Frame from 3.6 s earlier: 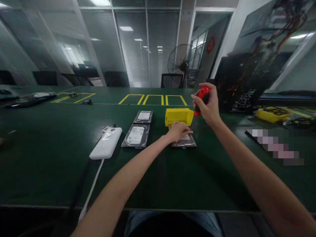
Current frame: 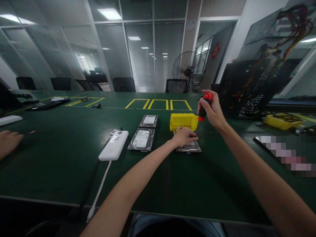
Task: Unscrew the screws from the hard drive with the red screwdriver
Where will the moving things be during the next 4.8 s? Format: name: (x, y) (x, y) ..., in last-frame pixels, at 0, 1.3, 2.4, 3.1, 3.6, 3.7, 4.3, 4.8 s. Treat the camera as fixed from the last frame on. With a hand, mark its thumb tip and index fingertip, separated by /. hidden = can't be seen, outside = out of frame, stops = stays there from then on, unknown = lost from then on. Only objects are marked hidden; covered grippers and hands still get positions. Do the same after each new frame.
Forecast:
red and black screwdriver: (202, 114) (200, 114) (201, 114) (201, 114) (203, 115) (203, 116) (205, 115) (214, 132)
left hand: (198, 139)/(197, 139) (196, 128)/(197, 140) (198, 131)/(197, 139) (197, 131)/(196, 140) (197, 130)/(197, 139) (197, 130)/(197, 140) (197, 130)/(197, 140) (200, 135)/(196, 139)
right hand: (201, 102)/(203, 93) (199, 102)/(201, 92) (199, 101)/(201, 92) (199, 102)/(203, 96) (203, 98)/(203, 95) (204, 98)/(202, 96) (207, 96)/(205, 96) (208, 129)/(208, 130)

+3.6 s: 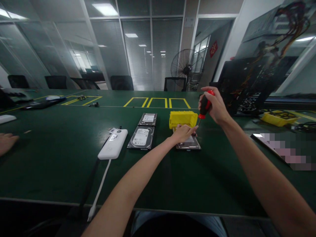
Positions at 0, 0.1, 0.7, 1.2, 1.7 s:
red and black screwdriver: (203, 112) (203, 113) (205, 112) (213, 130) (222, 147)
left hand: (197, 128)/(197, 137) (197, 127)/(197, 137) (197, 127)/(197, 137) (200, 132)/(196, 136) (201, 133)/(195, 137)
right hand: (203, 95)/(203, 91) (204, 95)/(202, 93) (207, 92)/(205, 93) (207, 127)/(207, 128) (202, 141)/(200, 137)

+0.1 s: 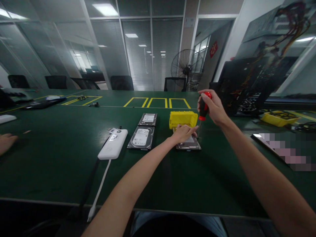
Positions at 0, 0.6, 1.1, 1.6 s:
red and black screwdriver: (203, 113) (205, 112) (213, 130) (222, 147)
left hand: (197, 127)/(197, 137) (197, 127)/(197, 137) (200, 132)/(196, 136) (201, 133)/(195, 137)
right hand: (204, 95)/(202, 93) (207, 93)/(205, 93) (207, 127)/(207, 128) (202, 141)/(200, 137)

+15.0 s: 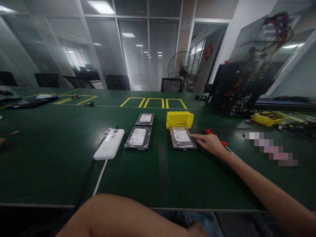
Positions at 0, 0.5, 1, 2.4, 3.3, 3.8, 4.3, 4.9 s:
red and black screwdriver: (223, 143) (223, 143) (223, 143) (216, 108) (208, 114) (206, 116) (203, 115) (204, 114)
right hand: (198, 139)/(190, 134) (198, 139)/(190, 134) (198, 139)/(190, 134) (215, 100)/(220, 100) (208, 108)/(214, 106) (205, 110)/(211, 107) stops

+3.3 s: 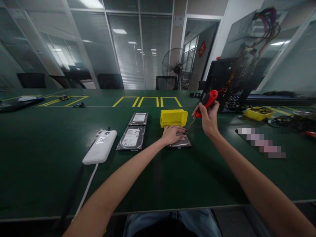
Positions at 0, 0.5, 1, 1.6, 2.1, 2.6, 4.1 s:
left hand: (185, 135)/(186, 133) (185, 135)/(186, 133) (183, 131)/(185, 131) (183, 131)/(186, 132) (183, 131)/(186, 132) (183, 131)/(186, 132) (193, 139)/(194, 136)

